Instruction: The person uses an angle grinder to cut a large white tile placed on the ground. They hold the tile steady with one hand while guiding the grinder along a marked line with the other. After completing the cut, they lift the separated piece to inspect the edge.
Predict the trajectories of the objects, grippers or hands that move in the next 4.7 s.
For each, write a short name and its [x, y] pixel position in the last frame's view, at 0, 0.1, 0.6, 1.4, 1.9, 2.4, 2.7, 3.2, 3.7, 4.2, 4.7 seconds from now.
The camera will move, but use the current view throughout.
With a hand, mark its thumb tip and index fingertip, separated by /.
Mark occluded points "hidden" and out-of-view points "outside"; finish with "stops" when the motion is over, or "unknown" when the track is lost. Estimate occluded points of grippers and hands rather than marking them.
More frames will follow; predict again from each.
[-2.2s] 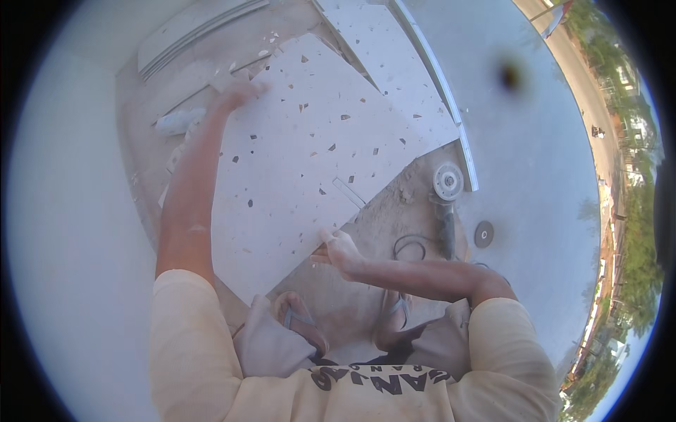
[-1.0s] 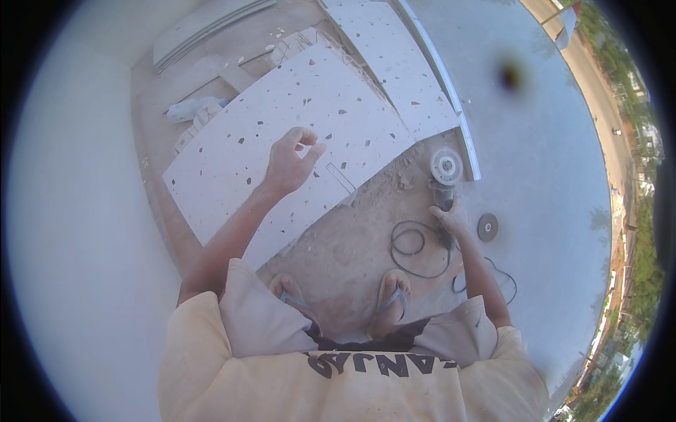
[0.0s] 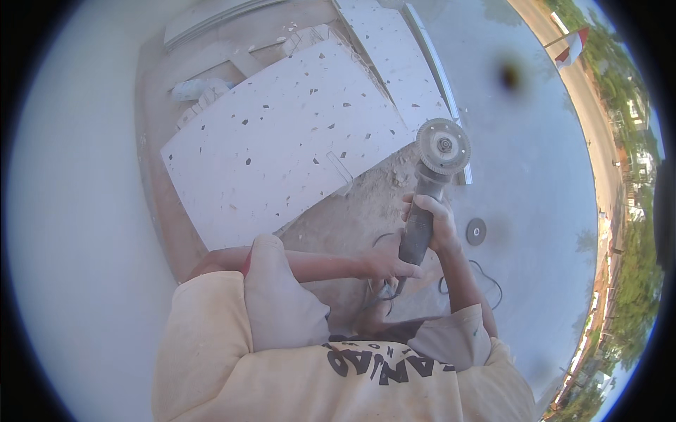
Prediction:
corded angle grinder: [431, 188] [428, 188] [419, 186] [404, 200] [394, 198] [393, 198] [393, 197] [393, 199] [391, 195] [388, 191] [387, 186]
left hand: [419, 274]/[415, 241] [416, 276]/[410, 240] [416, 273]/[406, 241] [323, 214]/[312, 185] [312, 202]/[306, 175] [317, 202]/[308, 175] unknown
right hand: [418, 197]/[410, 194] [415, 195]/[412, 193] [406, 191]/[411, 188] [400, 219]/[410, 197] [395, 219]/[403, 196] [394, 218]/[403, 196] [393, 219]/[403, 196] [392, 222]/[404, 199] [391, 218]/[401, 196] [389, 215]/[400, 192] [387, 211]/[399, 189]

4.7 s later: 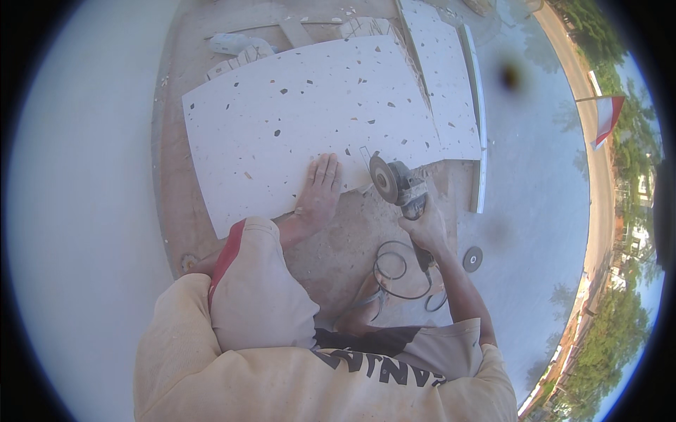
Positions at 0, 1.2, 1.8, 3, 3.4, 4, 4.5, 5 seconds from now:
corded angle grinder: [411, 195] [408, 186] [406, 182] [402, 174] [402, 173] [401, 171] [404, 176] [408, 189]
right hand: [402, 219]/[418, 200] [400, 210]/[417, 189] [399, 206]/[416, 184] [396, 198]/[412, 179] [394, 196]/[412, 177] [392, 194]/[412, 176] [396, 200]/[414, 179] [401, 212]/[416, 192]

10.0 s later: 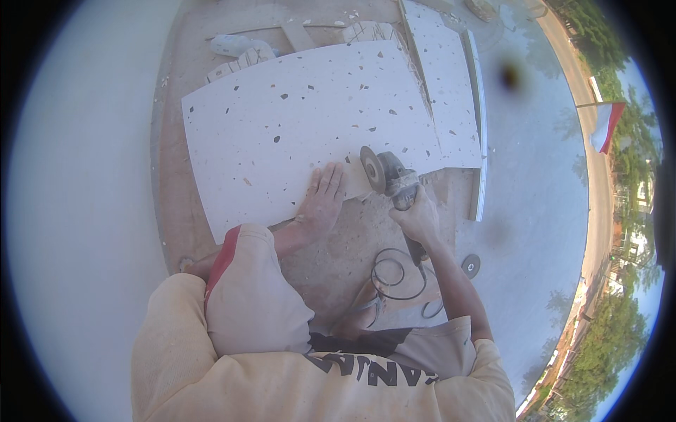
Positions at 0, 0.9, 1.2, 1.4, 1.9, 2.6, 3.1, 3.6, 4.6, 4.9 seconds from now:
corded angle grinder: [401, 187] [417, 202] [419, 209] [419, 210] [419, 210] [417, 204] stops
right hand: [395, 211]/[413, 193] [407, 227]/[426, 205] [410, 232]/[426, 213] [411, 233]/[426, 214] [411, 233]/[426, 215] [408, 229]/[426, 209] stops

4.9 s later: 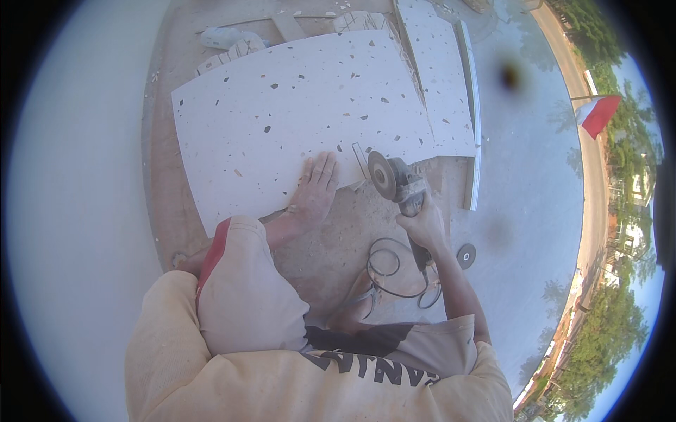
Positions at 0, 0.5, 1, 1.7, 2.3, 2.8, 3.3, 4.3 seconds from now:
corded angle grinder: [409, 192] [406, 186] [406, 193] [406, 194] [404, 189] [404, 190] [406, 187] [402, 175]
right hand: [400, 217]/[418, 195] [396, 213]/[415, 191] [395, 216]/[416, 193] [396, 219]/[415, 200] [395, 214]/[414, 198] [394, 214]/[413, 198] [396, 212]/[415, 196] [393, 203]/[412, 181]

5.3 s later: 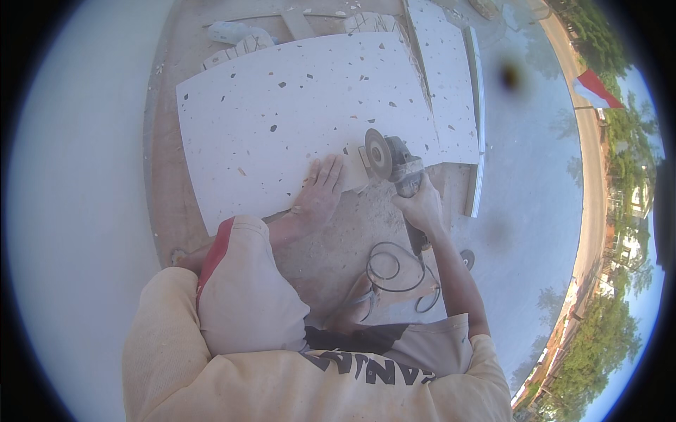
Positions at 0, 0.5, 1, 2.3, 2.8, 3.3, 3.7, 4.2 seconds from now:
corded angle grinder: [406, 172] [403, 170] [401, 168] [409, 184] [408, 187] stops
right hand: [397, 197]/[416, 180] [395, 195]/[414, 177] [393, 192]/[412, 174] [400, 210]/[419, 191] [399, 213]/[418, 193] stops

